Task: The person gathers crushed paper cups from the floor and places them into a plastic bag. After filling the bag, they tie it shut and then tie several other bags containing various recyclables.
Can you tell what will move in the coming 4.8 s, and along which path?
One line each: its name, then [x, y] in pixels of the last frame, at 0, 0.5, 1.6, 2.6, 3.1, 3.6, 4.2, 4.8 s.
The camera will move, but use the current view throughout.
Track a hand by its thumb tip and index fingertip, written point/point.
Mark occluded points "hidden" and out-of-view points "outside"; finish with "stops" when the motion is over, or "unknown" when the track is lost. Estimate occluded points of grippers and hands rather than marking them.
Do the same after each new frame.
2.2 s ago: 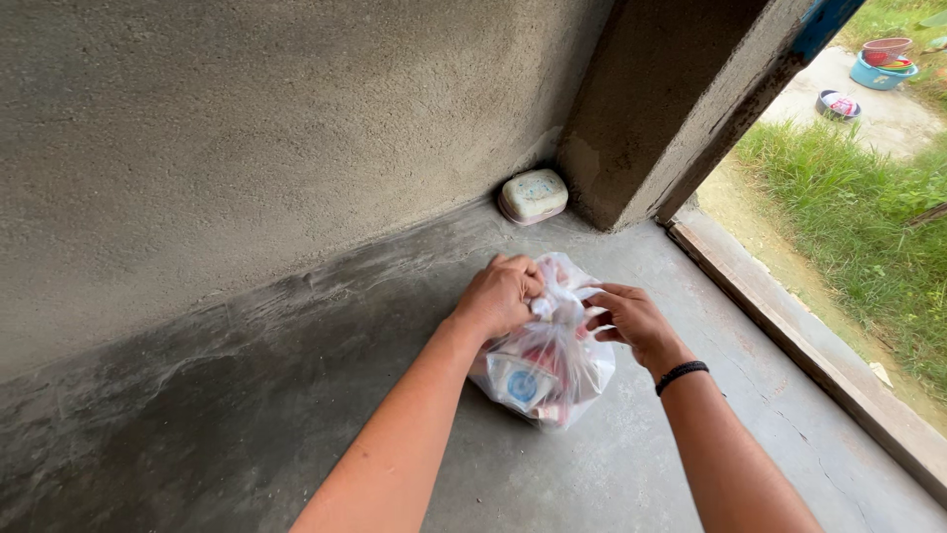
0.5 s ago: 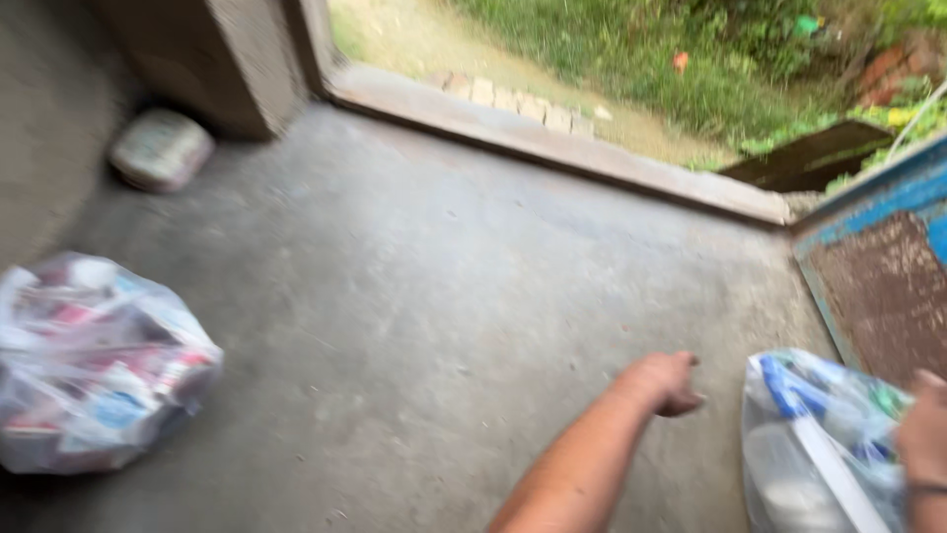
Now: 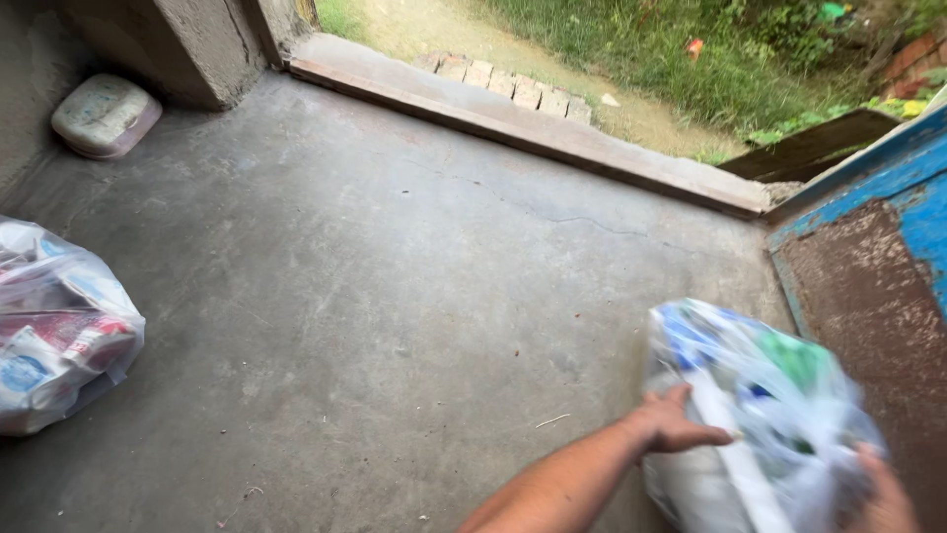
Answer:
plastic bag of bottles: [762, 417] [468, 281] [227, 301] [243, 276] [204, 280] [209, 279] [243, 272] [254, 282]
long flat beige strip: [737, 459] [446, 314] [319, 307] [319, 307] [324, 315] [233, 266] [220, 251] [212, 250]
left hand: [729, 441]/[680, 379] [446, 301]/[426, 291] [232, 252]/[237, 234] [145, 126]/[187, 175] [112, 123]/[149, 170] [135, 131]/[186, 171] [202, 152]/[211, 140] [233, 151]/[240, 145]
right hand: [849, 436]/[835, 429] [515, 281]/[536, 267] [251, 250]/[244, 218] [339, 275]/[348, 267] [362, 289]/[367, 272] [299, 227]/[302, 219] [267, 179]/[297, 179] [238, 220]/[260, 181]

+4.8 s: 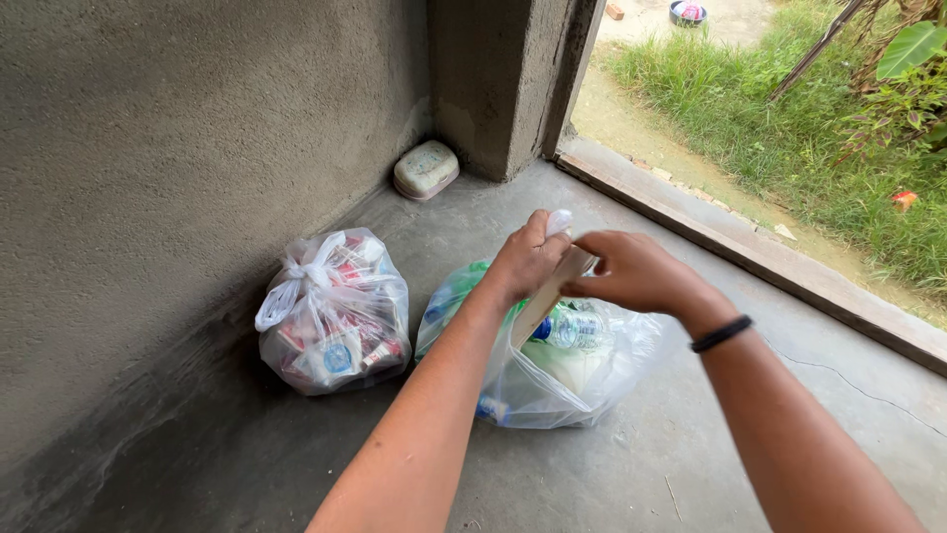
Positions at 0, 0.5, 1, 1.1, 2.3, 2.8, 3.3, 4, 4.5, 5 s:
plastic bag of bottles: [545, 343] [535, 348] [541, 349] [543, 348] [554, 366] [565, 360] [555, 345] [555, 383] [551, 388] [549, 389]
long flat beige strip: [536, 311] [561, 379] [561, 379] [561, 379] [565, 361] [576, 320] [574, 344] [576, 378] stops
left hand: [565, 233]/[557, 226] [569, 274]/[581, 286] [558, 280]/[562, 244] [577, 311]/[587, 259] [562, 284]/[576, 277] [579, 259]/[578, 265] [523, 333]/[504, 337] [535, 337]/[528, 351] [583, 311]/[584, 294] [567, 293]/[574, 309]
right hand: [568, 293]/[581, 262] [598, 332]/[624, 286] [569, 273]/[567, 254] [568, 264]/[565, 247] [617, 241]/[582, 262] [608, 257]/[603, 268] [622, 286]/[620, 295] [624, 310]/[618, 319] [576, 305]/[570, 294] [590, 308]/[580, 300]

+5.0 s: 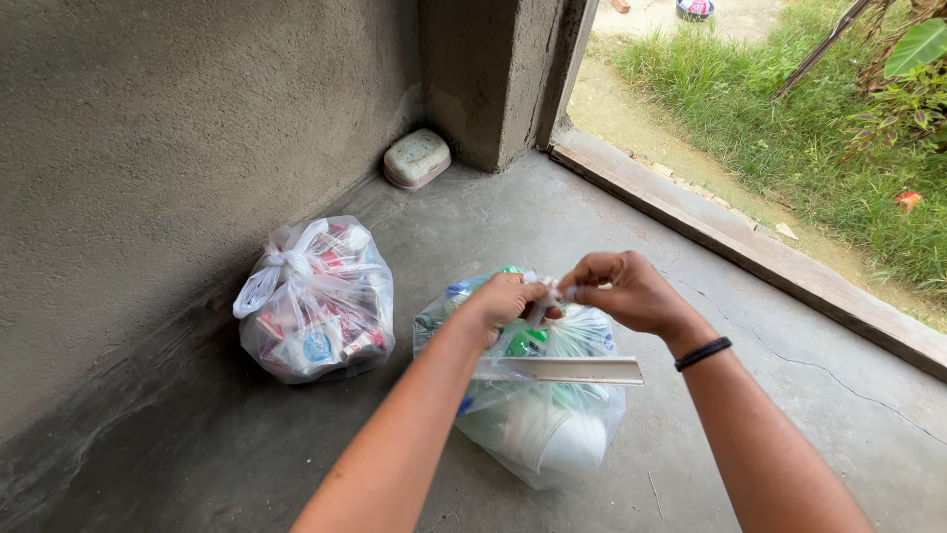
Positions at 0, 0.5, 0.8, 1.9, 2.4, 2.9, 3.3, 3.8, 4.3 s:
plastic bag of bottles: [530, 379] [540, 373] [478, 361] [459, 337] [454, 339] [436, 244] [462, 237] hidden hidden
long flat beige strip: [555, 369] [561, 355] [515, 367] [501, 358] [484, 338] [426, 253] [466, 242] hidden hidden
left hand: [553, 284]/[560, 301] [562, 310]/[569, 315] [533, 293]/[530, 288] [457, 315]/[458, 324] [484, 262]/[489, 249] [393, 192]/[384, 179] [691, 240]/[681, 230] outside outside
right hand: [573, 300]/[564, 292] [592, 288]/[567, 284] [542, 295]/[523, 296] [504, 256]/[505, 252] [471, 250]/[466, 244] [596, 306]/[592, 293] [880, 503]/[888, 493] outside outside

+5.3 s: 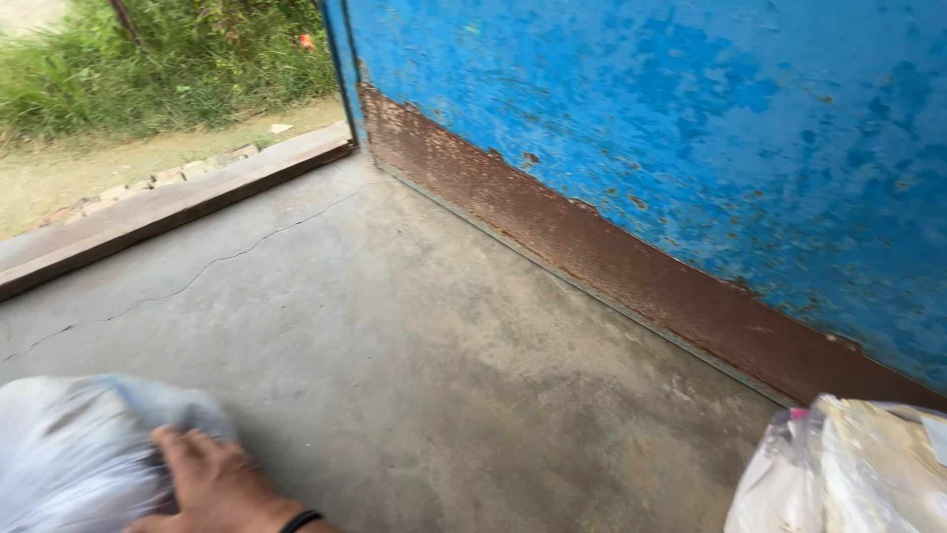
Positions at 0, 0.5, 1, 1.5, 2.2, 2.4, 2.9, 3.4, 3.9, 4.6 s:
round white bag of mixed waste: [96, 452] [79, 477] [79, 477] [79, 477] [79, 477] [79, 477] [79, 477] [79, 477] [79, 477] [84, 528]
plastic bag of paper and cardboard: [843, 474] [843, 474] [843, 474] outside [605, 419] [507, 407] [300, 419] [238, 470] stops
left hand: [47, 407]/[74, 433] [102, 347]/[80, 342] [787, 413]/[748, 358] [886, 495]/[796, 432] [562, 363]/[519, 350] [453, 355]/[412, 343] [245, 371]/[224, 361] [129, 385]/[120, 362] outside [14, 462]/[21, 463]
right hand: [131, 527]/[166, 436] [380, 428]/[383, 384] outside outside [678, 387]/[664, 375] [568, 365]/[566, 350] [361, 369]/[402, 340] [309, 353]/[361, 326] [101, 394]/[116, 377] [37, 529]/[32, 498]

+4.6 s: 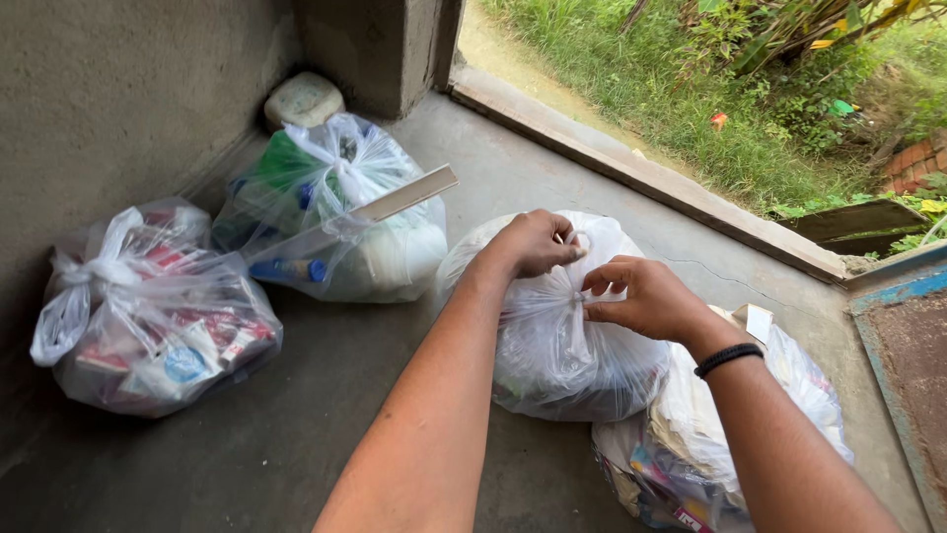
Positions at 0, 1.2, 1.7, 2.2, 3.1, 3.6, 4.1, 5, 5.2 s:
round white bag of mixed waste: [559, 326] [560, 331] [584, 333] [406, 433] [263, 430] stops
plastic bag of paper and cardboard: [718, 432] [718, 432] [718, 432] [718, 432] [718, 432] [690, 415] [534, 353] [521, 355] [526, 360]
left hand: [578, 256]/[566, 255] [597, 305]/[578, 259] [619, 251]/[606, 275] [414, 261]/[396, 286] [730, 373]/[657, 322] [644, 342]/[587, 309] [486, 287]/[436, 226] [505, 320]/[526, 294] [512, 300]/[525, 282]
right hand: [586, 314]/[583, 290] [597, 232]/[589, 241] [664, 235]/[644, 251] [428, 288]/[409, 295] [860, 354]/[865, 368] [740, 348]/[685, 360] [585, 267]/[553, 276] [553, 356]/[564, 319] [549, 364]/[557, 321]

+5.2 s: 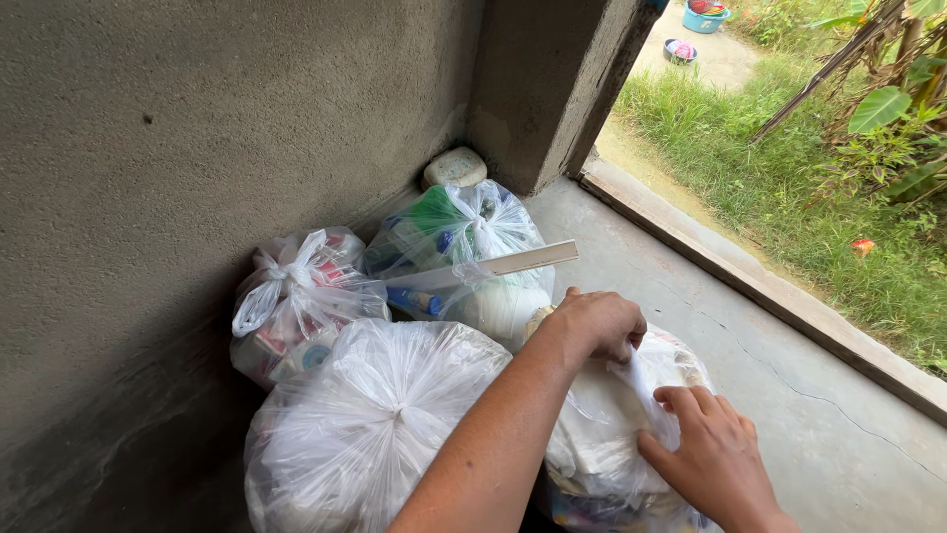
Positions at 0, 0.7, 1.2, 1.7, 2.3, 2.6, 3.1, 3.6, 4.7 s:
plastic bag of paper and cardboard: [629, 422] [675, 424] [691, 419] [716, 426] [715, 421] [704, 414] [700, 406] [724, 405] [739, 418]
left hand: [616, 364]/[631, 350] [683, 351]/[682, 325] [707, 298]/[680, 287] [759, 301]/[773, 277] [788, 391]/[787, 336] [791, 339]/[762, 358] [773, 341]/[743, 359] [746, 296]/[756, 315] [773, 335]/[777, 328]
right hand: [644, 437]/[659, 397] [746, 358]/[742, 342] [812, 328]/[797, 316] [789, 352]/[787, 322] [807, 350]/[810, 331] [812, 340]/[790, 313] [773, 344]/[763, 323] [794, 327]/[799, 324] [772, 334]/[743, 332]

